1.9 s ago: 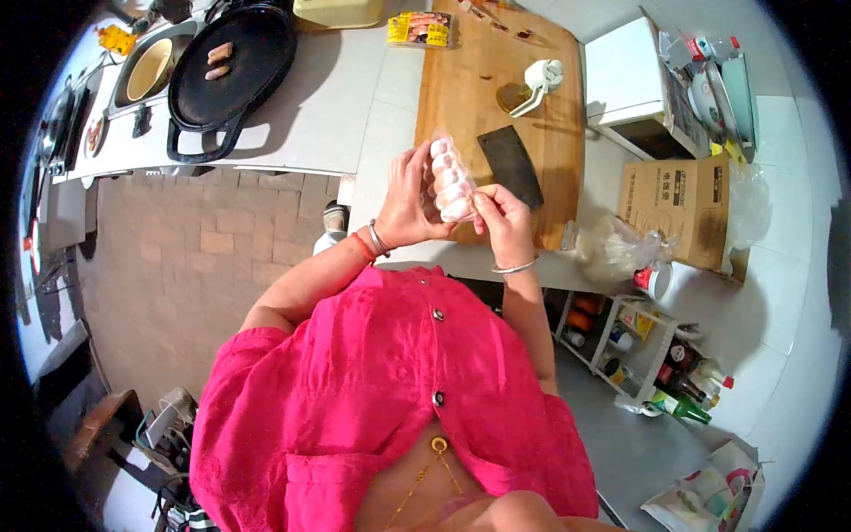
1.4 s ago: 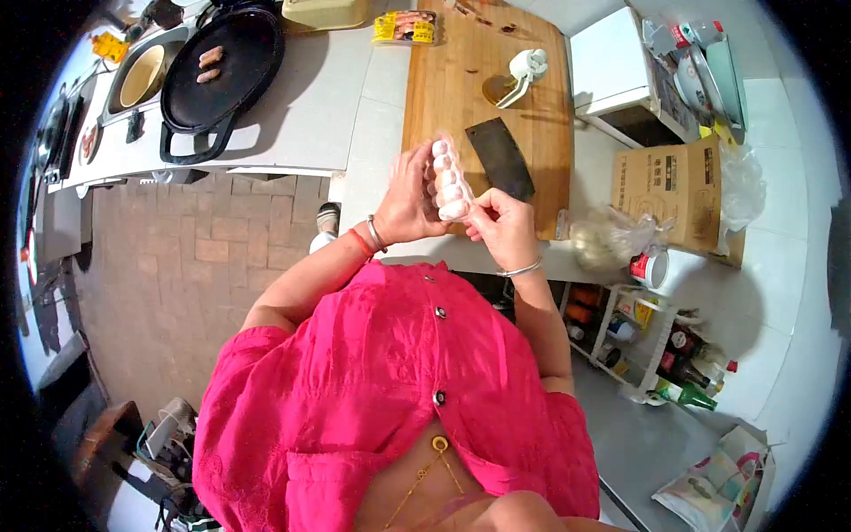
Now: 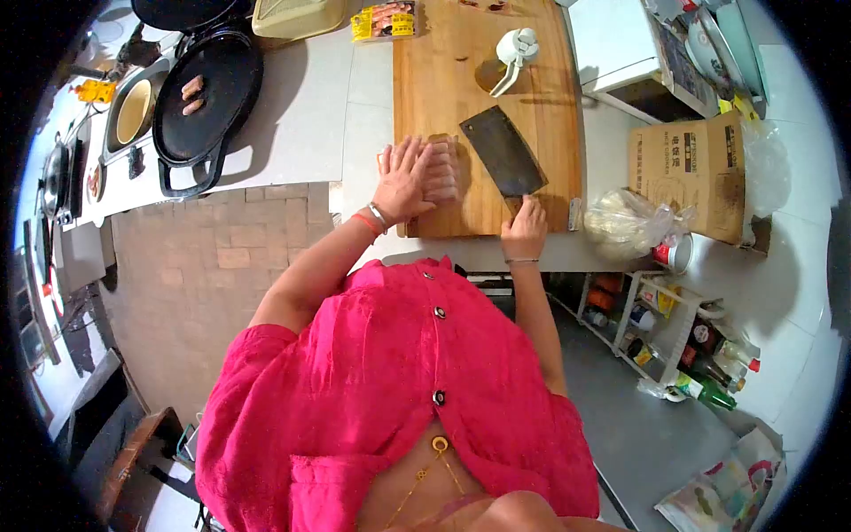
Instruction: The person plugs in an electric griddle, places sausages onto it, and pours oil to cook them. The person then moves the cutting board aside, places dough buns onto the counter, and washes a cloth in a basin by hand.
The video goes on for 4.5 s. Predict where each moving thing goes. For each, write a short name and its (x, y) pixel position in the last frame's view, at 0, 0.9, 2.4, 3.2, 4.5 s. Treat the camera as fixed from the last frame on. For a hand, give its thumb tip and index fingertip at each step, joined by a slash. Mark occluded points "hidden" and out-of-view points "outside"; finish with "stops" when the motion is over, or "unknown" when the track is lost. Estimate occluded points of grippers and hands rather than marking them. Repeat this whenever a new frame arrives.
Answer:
clear pack of sausages: (433, 169) (427, 170) (421, 184) (437, 182) (441, 182)
cleaver with wooden handle: (504, 154) (472, 160) (520, 200) (496, 215) (506, 185)
left hand: (431, 200)/(427, 148) (438, 197)/(422, 143) (421, 193)/(402, 157) (428, 174)/(411, 159) (436, 177)/(417, 171)
right hand: (510, 216)/(527, 197) (471, 212)/(479, 205) (499, 251)/(500, 247) (466, 263)/(485, 260) (461, 248)/(476, 252)

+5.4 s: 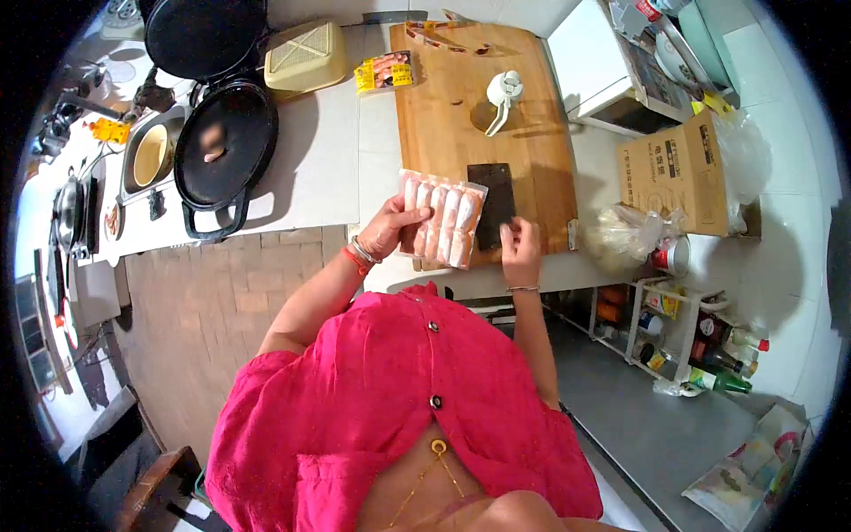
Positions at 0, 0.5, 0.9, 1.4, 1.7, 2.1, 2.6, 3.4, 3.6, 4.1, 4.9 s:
clear pack of sausages: (441, 219) (425, 218) (410, 197) (371, 190) (293, 175) (256, 188) (263, 177) (243, 252) (244, 247) (263, 229) (259, 235)
small pink sausage: hidden hidden hidden (353, 162) (266, 144) (215, 165) (176, 184) (188, 173) (191, 170) (196, 166) (202, 166)
left hand: (425, 213)/(430, 206) (409, 207)/(425, 191) (388, 185)/(394, 178) (339, 186)/(343, 180) (257, 177)/(260, 170) (217, 192)/(218, 187) (219, 184)/(224, 178) (205, 260)/(207, 252) (206, 256)/(208, 247) (218, 236)/(222, 226) (217, 243)/(224, 234)
right hand: (504, 228)/(516, 221) (452, 182)/(429, 181) (426, 201)/(424, 195) (372, 179)/(377, 186) (281, 157)/(283, 159) (231, 168)/(236, 174) (230, 157)/(234, 156) (188, 181)/(188, 179) (195, 169)/(192, 167) (244, 164)/(245, 161) (203, 171)/(195, 170)

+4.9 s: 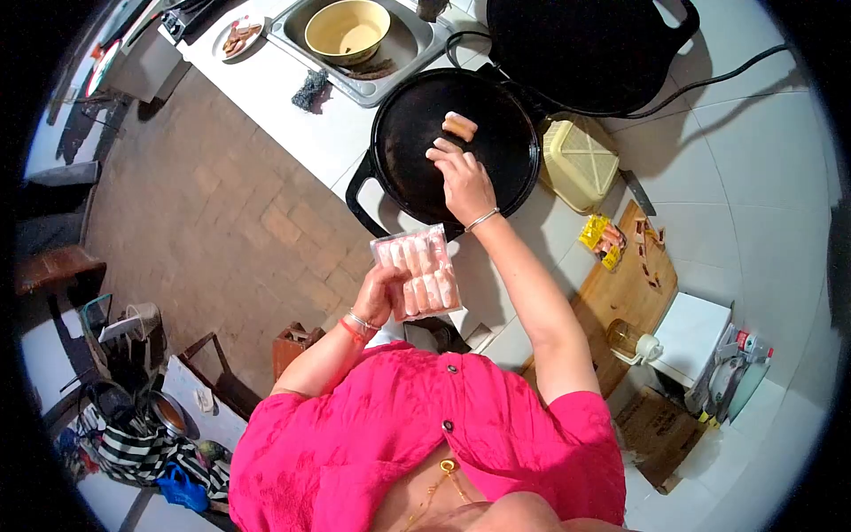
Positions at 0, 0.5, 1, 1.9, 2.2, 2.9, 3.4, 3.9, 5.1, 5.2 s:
clear pack of sausages: (418, 271) (422, 274) (439, 286) (513, 290) (520, 296) stops
oil dispenser with white top: (636, 343) (636, 343) (636, 343) (636, 343) (636, 343) (639, 344) (640, 405) stops
left hand: (399, 268)/(407, 261) (402, 266)/(410, 256) (424, 282)/(432, 275) (527, 295)/(523, 287) (510, 305)/(511, 283) (372, 333)/(372, 330) (356, 322)/(353, 324) (372, 355)/(370, 352) (457, 233)/(465, 227) (438, 195)/(447, 189)
right hand: (446, 178)/(439, 163) (477, 189)/(474, 179) (504, 239)/(503, 236) (577, 408)/(581, 403) (587, 389)/(594, 383) (634, 351)/(630, 347) (635, 411)/(634, 409) (635, 404)/(633, 403) (521, 309)/(536, 297) (515, 298)/(528, 288)

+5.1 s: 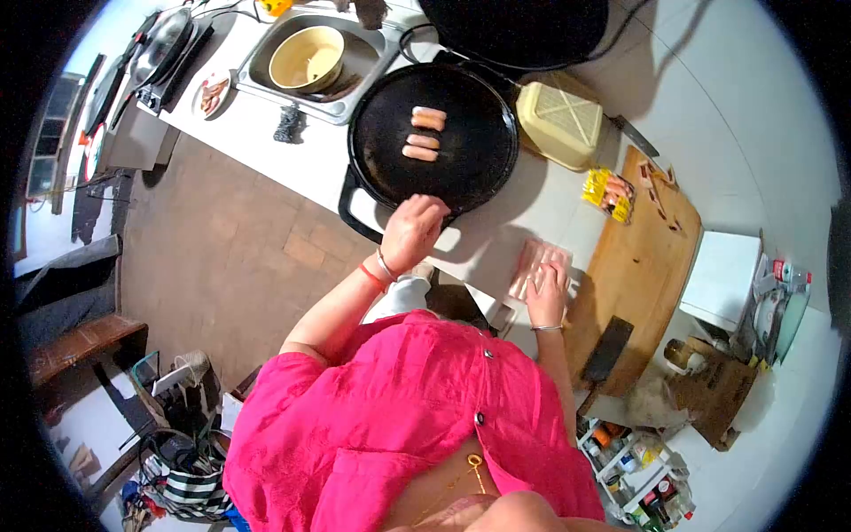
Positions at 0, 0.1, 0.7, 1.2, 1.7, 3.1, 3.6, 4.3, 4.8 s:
black electric griddle lid: (515, 28) (515, 28) (515, 28) (515, 28) (515, 28) (510, 3) (440, 124) (434, 136) (434, 136)
left hand: (438, 220)/(444, 213) (413, 189)/(420, 181) (405, 168)/(412, 154) (416, 166)/(423, 157) (403, 166)/(410, 145) (311, 251)/(306, 232) (347, 268)/(348, 248) (364, 327)/(367, 311) (372, 332)/(375, 316)
right hand: (532, 282)/(545, 267) (523, 272)/(534, 259) (521, 281)/(531, 269) (508, 271)/(513, 256) (542, 215)/(546, 201) outside (392, 240)/(400, 233) (499, 305)/(512, 292) (614, 224)/(624, 202)

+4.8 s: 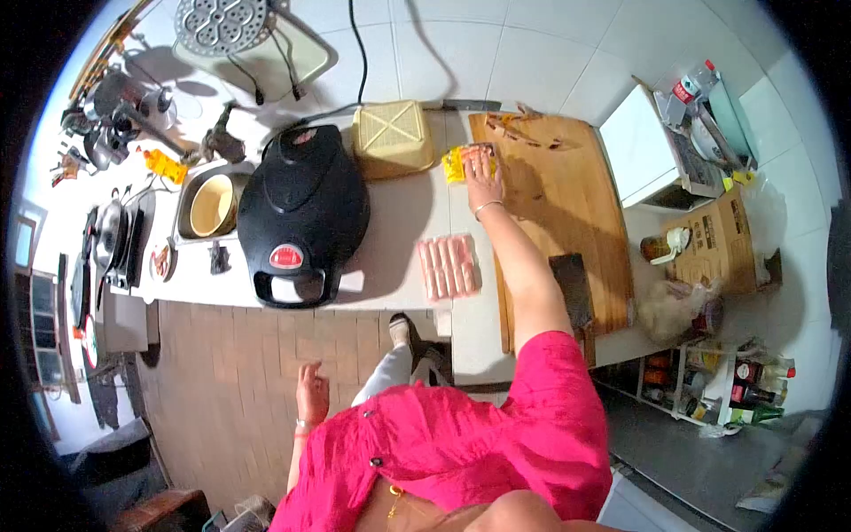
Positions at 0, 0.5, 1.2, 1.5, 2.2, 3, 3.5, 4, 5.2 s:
yellow printed sausage wrapper: (469, 162) (474, 187) (401, 276) (376, 312) (369, 338) (335, 346) (228, 395) (195, 382) (212, 494)
left hand: (321, 380)/(318, 366) (343, 350)/(345, 338) (375, 279)/(376, 270) (358, 315)/(359, 303) (357, 361)/(354, 352) (314, 377)/(310, 366) (214, 421)/(210, 405) (189, 388)/(191, 385) (207, 504)/(209, 504)
right hand: (477, 181)/(471, 157) (478, 197)/(480, 195) (478, 219)/(483, 219) (478, 202)/(487, 196) (455, 268)/(470, 247) (445, 295)/(451, 298) (254, 355)/(251, 349) (220, 296)/(219, 297) (196, 495)/(199, 495)

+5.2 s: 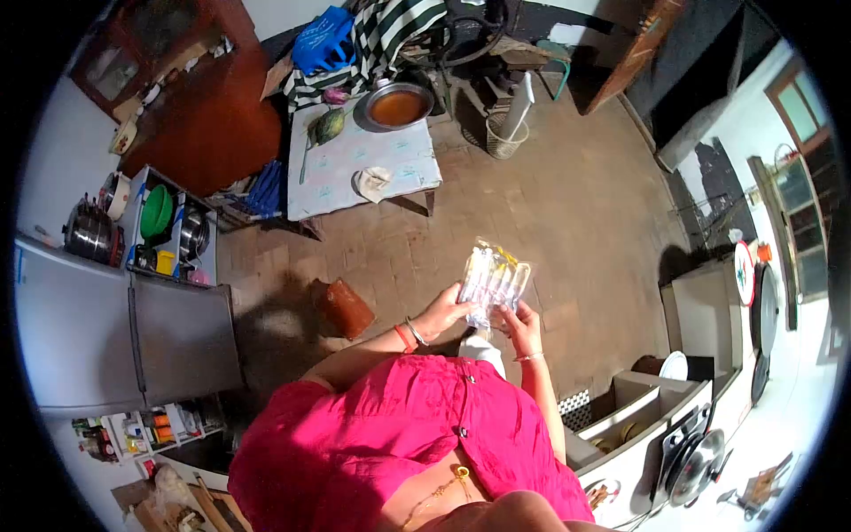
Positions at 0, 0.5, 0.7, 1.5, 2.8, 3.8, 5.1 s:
yellow printed sausage wrapper: (493, 282) (578, 184) (586, 159) (583, 101) (531, 88) hidden hidden
left hand: (477, 304)/(482, 290) (523, 166)/(523, 158) (530, 129)/(529, 123) (531, 93)/(536, 82) (527, 85)/(520, 83) (589, 282)/(589, 282) (599, 328)/(599, 329)
right hand: (504, 305)/(501, 303) (581, 196)/(578, 196) (589, 169)/(587, 170) (587, 105)/(586, 107) (530, 94)/(528, 95) (480, 151)/(489, 149) outside

